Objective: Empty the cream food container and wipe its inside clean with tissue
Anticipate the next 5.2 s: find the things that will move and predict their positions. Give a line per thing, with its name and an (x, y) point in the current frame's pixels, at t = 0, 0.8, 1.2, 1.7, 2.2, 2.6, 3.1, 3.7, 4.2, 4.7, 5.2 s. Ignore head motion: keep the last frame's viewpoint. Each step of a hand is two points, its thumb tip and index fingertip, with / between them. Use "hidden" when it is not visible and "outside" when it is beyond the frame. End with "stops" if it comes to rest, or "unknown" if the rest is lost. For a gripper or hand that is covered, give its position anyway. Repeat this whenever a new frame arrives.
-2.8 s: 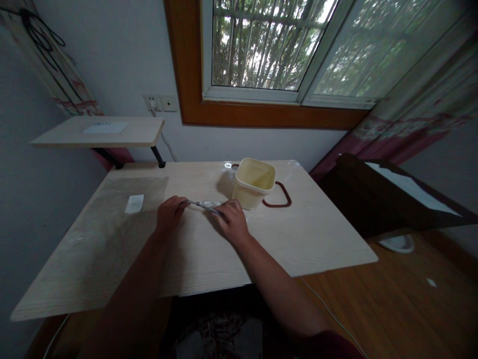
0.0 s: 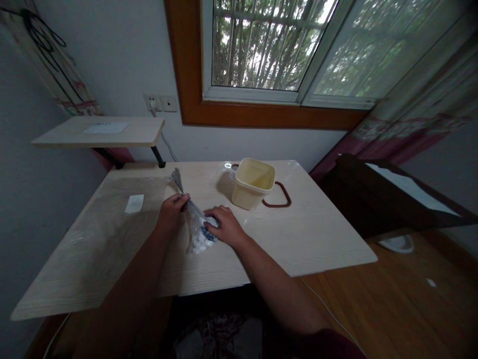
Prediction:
clear plastic bag of scraps: (197, 225) (198, 226) (198, 226) (198, 225) (199, 225) (201, 225) (202, 222) (207, 216) (274, 204) (295, 190) (275, 194)
left hand: (189, 195)/(187, 203) (178, 190)/(178, 194) (184, 191)/(184, 193) (176, 190)/(158, 183) (186, 197)/(185, 187) (184, 196)/(188, 192) (185, 192)/(190, 189) (176, 191)/(174, 186) (179, 193)/(176, 190) (180, 194)/(178, 191) (182, 194)/(180, 193)
right hand: (204, 225)/(204, 218) (206, 226)/(206, 221) (206, 226)/(202, 217) (207, 224)/(202, 218) (208, 223)/(201, 216) (210, 220)/(202, 214) (211, 218)/(203, 211) (215, 215)/(209, 208) (289, 199)/(289, 189) (308, 186)/(308, 180) (280, 190)/(277, 183)

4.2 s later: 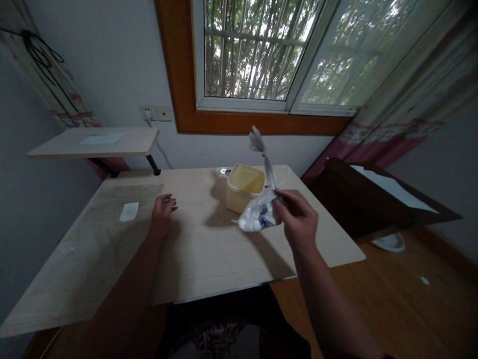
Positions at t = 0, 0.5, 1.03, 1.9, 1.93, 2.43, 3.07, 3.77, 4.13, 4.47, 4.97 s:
clear plastic bag of scraps: (260, 206) (284, 194) (267, 198) (282, 193) (282, 193) (288, 196) stops
white folded tissue: (129, 211) (129, 211) (129, 211) (129, 211) (129, 211) (129, 211) (131, 211) (130, 214) (142, 212) (173, 217) (209, 223)
left hand: (174, 199)/(171, 196) (175, 200)/(172, 197) (177, 201)/(175, 200) (177, 201)/(176, 200) (177, 202)/(176, 200) (178, 202)/(177, 201) (127, 207)/(126, 203) (131, 210)/(128, 208) (143, 207)/(138, 204) (172, 210)/(170, 210) (210, 219)/(207, 218)
right hand: (275, 202)/(275, 193) (296, 189)/(296, 183) (271, 194)/(269, 187) (290, 194)/(286, 188) (290, 194)/(286, 187) (268, 204)/(264, 203) (258, 214)/(261, 222) (257, 214)/(259, 222) (257, 216)/(259, 223) (242, 228)/(245, 232) (214, 232)/(209, 226)

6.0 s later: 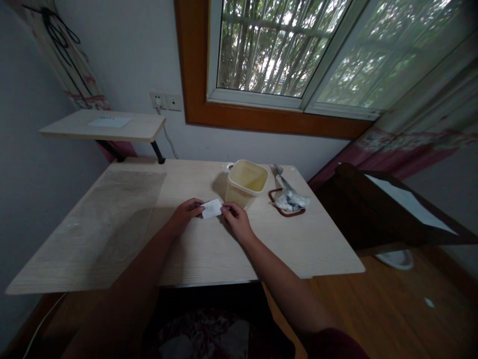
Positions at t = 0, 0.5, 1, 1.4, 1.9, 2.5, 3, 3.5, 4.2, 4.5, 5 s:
cream food container: (246, 184) (246, 184) (246, 184) (246, 184) (246, 184) (246, 184) (246, 184) (236, 181) (198, 174) stops
left hand: (205, 209)/(205, 206) (204, 208)/(204, 204) (203, 204)/(205, 203) (205, 207)/(203, 205) (206, 209)/(205, 204) (215, 178)/(216, 180) (233, 169)/(228, 175) (221, 171)/(219, 176) (183, 180)/(179, 182) (185, 186)/(182, 187) (183, 185)/(180, 189)
right hand: (222, 209)/(221, 209) (214, 220)/(214, 207) (221, 211)/(222, 207) (222, 213)/(223, 204) (217, 220)/(210, 216) (219, 218)/(213, 214) (219, 218)/(214, 216) (221, 217)/(216, 215) (225, 212)/(221, 209) stops

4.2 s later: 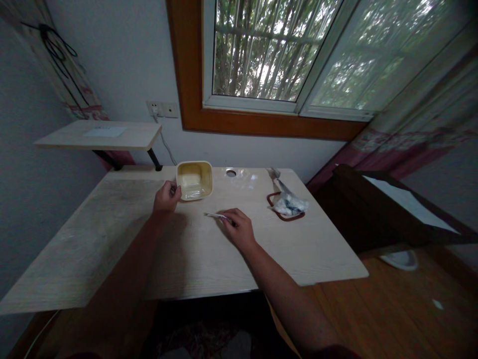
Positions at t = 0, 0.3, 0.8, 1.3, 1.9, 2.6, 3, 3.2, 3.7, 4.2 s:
white folded tissue: (216, 215) (217, 213) (216, 213) (216, 213) (216, 213) (212, 198) (200, 202) (191, 201) (201, 197) (205, 199)
left hand: (180, 187)/(176, 189) (182, 194)/(179, 195) (180, 193)/(177, 197) (181, 193)/(178, 197) (181, 194)/(179, 197) (185, 196)/(183, 199) stops
right hand: (222, 219)/(218, 216) (225, 217)/(220, 214) (224, 218)/(220, 214) (224, 217)/(220, 214) (224, 217)/(220, 214) (217, 205)/(212, 200) (198, 209)/(199, 201) (190, 219)/(194, 200) (197, 216)/(200, 198) (203, 215)/(205, 199)

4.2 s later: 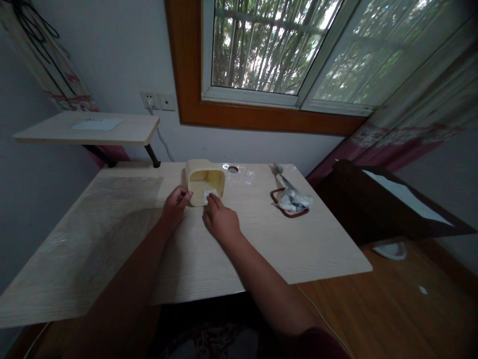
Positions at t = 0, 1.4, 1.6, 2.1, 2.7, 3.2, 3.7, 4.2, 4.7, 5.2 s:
cream food container: (205, 183) (204, 182) (205, 183) (203, 183) (207, 185) (210, 188) stops
white folded tissue: (208, 196) (196, 200) (207, 196) (207, 197) (197, 198) (207, 199) (215, 200) (201, 205) (200, 204) (206, 202)
left hand: (191, 193)/(187, 198) (190, 193)/(187, 198) (191, 193)/(187, 199) (186, 190)/(185, 198) (190, 189)/(189, 198) (193, 191)/(189, 200) (197, 194)/(194, 204) stops
right hand: (207, 214)/(208, 197) (200, 218)/(198, 199) (206, 214)/(205, 197) (204, 214)/(205, 198) (199, 215)/(201, 198) (203, 213)/(207, 198) (209, 216)/(212, 199) (199, 218)/(200, 201) (204, 214)/(201, 206) (202, 214)/(207, 202)

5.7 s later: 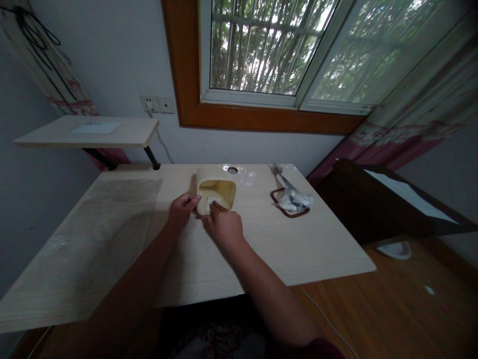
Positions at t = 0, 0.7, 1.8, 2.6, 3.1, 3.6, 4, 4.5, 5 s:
white folded tissue: (211, 203) (197, 205) (197, 204) (197, 191) (202, 189) (205, 192) stops
right hand: (205, 216)/(211, 209) (200, 216)/(200, 209) (196, 214)/(194, 209) (193, 201)/(197, 196) (195, 199)/(200, 197) (202, 200)/(208, 201) (203, 197)/(212, 193) (204, 198)/(210, 200) (202, 200)/(203, 199)

